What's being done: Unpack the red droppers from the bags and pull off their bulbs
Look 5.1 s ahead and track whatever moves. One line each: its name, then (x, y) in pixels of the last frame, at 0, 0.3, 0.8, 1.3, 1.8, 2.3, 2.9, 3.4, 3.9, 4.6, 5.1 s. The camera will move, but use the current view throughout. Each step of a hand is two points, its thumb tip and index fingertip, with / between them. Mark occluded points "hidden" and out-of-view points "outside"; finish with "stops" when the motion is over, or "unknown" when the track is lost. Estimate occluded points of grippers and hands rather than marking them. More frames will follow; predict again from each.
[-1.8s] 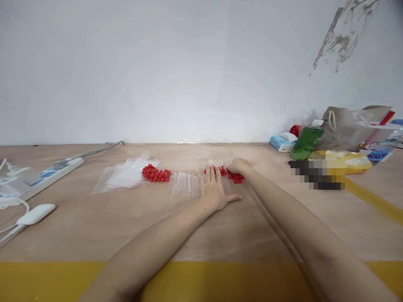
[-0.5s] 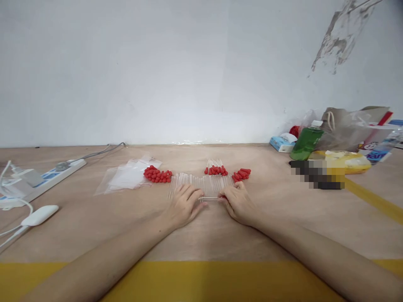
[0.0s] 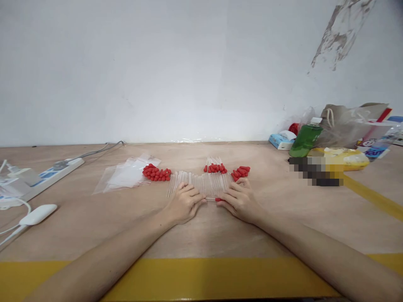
red dropper bulb: (219, 200) (244, 185) (242, 162) (240, 170) hidden hidden hidden hidden hidden hidden hidden
clear dropper tube: (207, 200) (181, 183) (185, 175) hidden hidden hidden hidden hidden hidden hidden hidden
red dropper bulb: hidden hidden hidden hidden hidden hidden hidden (221, 190) (219, 194) (249, 156) (244, 165)
clear dropper tube: hidden hidden hidden hidden hidden hidden (221, 153) (206, 190) (208, 194) (201, 175) hidden
left hand: (206, 201)/(206, 200) (183, 188)/(184, 190) (183, 179)/(187, 173) (189, 185)/(188, 179) (188, 185)/(189, 180) (195, 203)/(192, 176) (192, 194)/(189, 179) (202, 193)/(205, 181) (199, 193)/(201, 193) (195, 182)/(203, 177) (205, 202)/(211, 186)
right hand: (219, 202)/(220, 200) (239, 187)/(238, 188) (242, 165)/(243, 164) (238, 170)/(239, 171) (235, 164)/(236, 169) (223, 166)/(226, 167) (224, 158)/(226, 161) (224, 190)/(221, 188) (226, 191)/(225, 193) (249, 157)/(251, 158) (242, 163)/(244, 164)

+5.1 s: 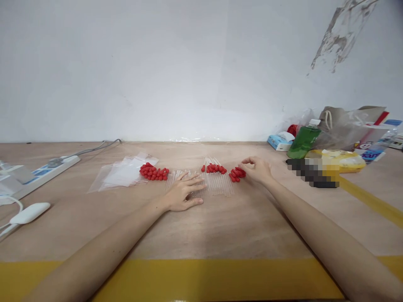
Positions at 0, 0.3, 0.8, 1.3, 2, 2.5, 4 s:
red dropper bulb: hidden hidden (220, 167) (220, 180) (218, 194) (234, 183) hidden
clear dropper tube: hidden hidden (215, 162) (208, 177) (206, 194) (194, 183) hidden
left hand: (202, 203)/(208, 187) (202, 197)/(210, 188) (199, 192)/(200, 179) (197, 187)/(202, 174) (202, 191)/(203, 193) (189, 185)/(192, 185) (200, 195)/(204, 185)
right hand: (240, 164)/(242, 165) (230, 162)/(231, 165) (220, 166)/(223, 170) (226, 181)/(221, 179) (219, 194)/(222, 195) (233, 185)/(231, 185) (218, 162)/(221, 166)

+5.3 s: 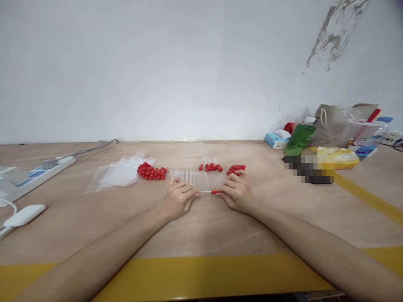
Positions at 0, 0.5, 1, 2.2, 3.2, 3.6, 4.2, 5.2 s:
red dropper bulb: (215, 192) (252, 154) (239, 163) hidden hidden hidden hidden hidden
clear dropper tube: (203, 192) (191, 173) hidden hidden hidden hidden hidden hidden
red dropper bulb: hidden hidden hidden (216, 167) (217, 187) (217, 192) (244, 164) (242, 162)
clear dropper tube: hidden hidden hidden hidden (205, 186) (208, 193) (191, 172) hidden
left hand: (195, 192)/(195, 193) (186, 177)/(191, 172) (202, 187)/(200, 184) (200, 193)/(205, 181) (201, 186)/(205, 183) (202, 191)/(203, 192) (182, 179)/(189, 172) (208, 190)/(207, 181)
right hand: (220, 190)/(219, 191) (252, 156)/(251, 153) (238, 162)/(239, 163) (217, 168)/(218, 170) (222, 192)/(216, 187) (222, 192)/(219, 193) (247, 167)/(242, 162) (240, 159)/(239, 163)

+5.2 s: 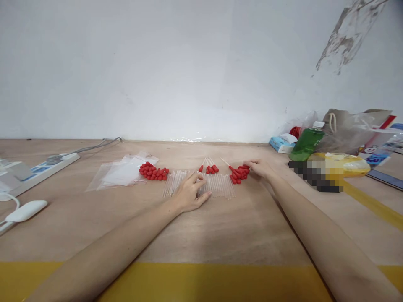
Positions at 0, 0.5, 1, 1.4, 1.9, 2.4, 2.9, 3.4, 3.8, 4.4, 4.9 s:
red dropper bulb: (231, 168) (231, 167) (230, 165) (228, 162) (227, 193) (225, 196) (252, 159) (244, 165) hidden hidden hidden
clear dropper tube: (225, 162) (225, 162) (222, 170) (219, 178) (215, 194) (213, 196) (200, 172) hidden hidden hidden hidden
left hand: (210, 193)/(209, 183) (202, 186)/(205, 183) (201, 186)/(204, 183) (201, 181)/(199, 163) (211, 196)/(213, 191) (208, 194)/(208, 194) (196, 178)/(204, 173) (209, 190)/(211, 180) (209, 197)/(211, 184) (211, 199)/(209, 182) (202, 182)/(206, 168)
right hand: (244, 162)/(243, 167) (230, 165)/(235, 166) unknown

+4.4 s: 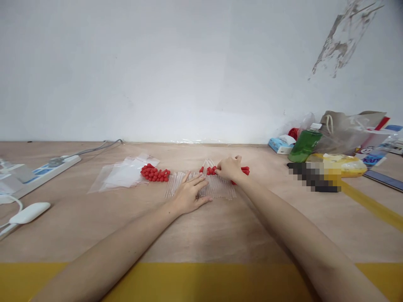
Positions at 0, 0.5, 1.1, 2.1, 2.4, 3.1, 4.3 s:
red dropper bulb: (218, 169) (226, 171) (224, 191) (240, 169) (246, 155) hidden hidden
clear dropper tube: hidden (215, 164) (214, 191) (200, 175) hidden hidden hidden
left hand: (212, 200)/(210, 183) (204, 183)/(207, 169) (212, 193)/(214, 191) (198, 179)/(207, 173) (207, 183)/(214, 173) (210, 198)/(214, 188) (207, 189)/(207, 170)
right hand: (217, 169)/(220, 173) (229, 174)/(227, 173) (225, 192)/(223, 192) (244, 172)/(239, 166) (247, 157)/(248, 158) (245, 157)/(245, 161) (223, 162)/(223, 166)

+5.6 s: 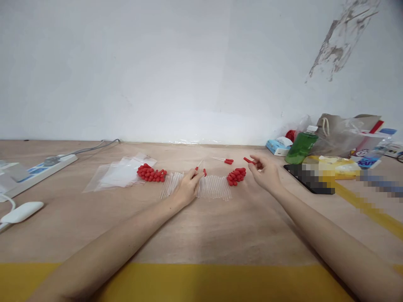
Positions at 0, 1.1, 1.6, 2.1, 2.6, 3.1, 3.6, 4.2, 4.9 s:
red dropper bulb: (247, 160) (247, 178) (247, 178) (260, 204) (232, 180) hidden hidden hidden hidden
red dropper bulb: hidden hidden hidden hidden hidden (234, 149) (251, 170) (213, 201) (239, 171)
clear dropper tube: hidden hidden hidden hidden hidden (223, 149) (240, 161) (205, 200) (200, 182)
left hand: (198, 180)/(207, 174) (211, 198)/(212, 186) (214, 199)/(216, 188) (265, 215)/(263, 214) (233, 184)/(231, 171) (222, 181)/(223, 171) (224, 180)/(222, 171) (199, 199)/(201, 200) (190, 189)/(198, 184)
right hand: (249, 163)/(248, 156) (242, 160)/(244, 165) (263, 158)/(257, 161) (248, 156)/(247, 158) (225, 164)/(229, 163) (229, 153)/(230, 153) (249, 173)/(247, 167) (217, 202)/(217, 201) (243, 176)/(238, 171)

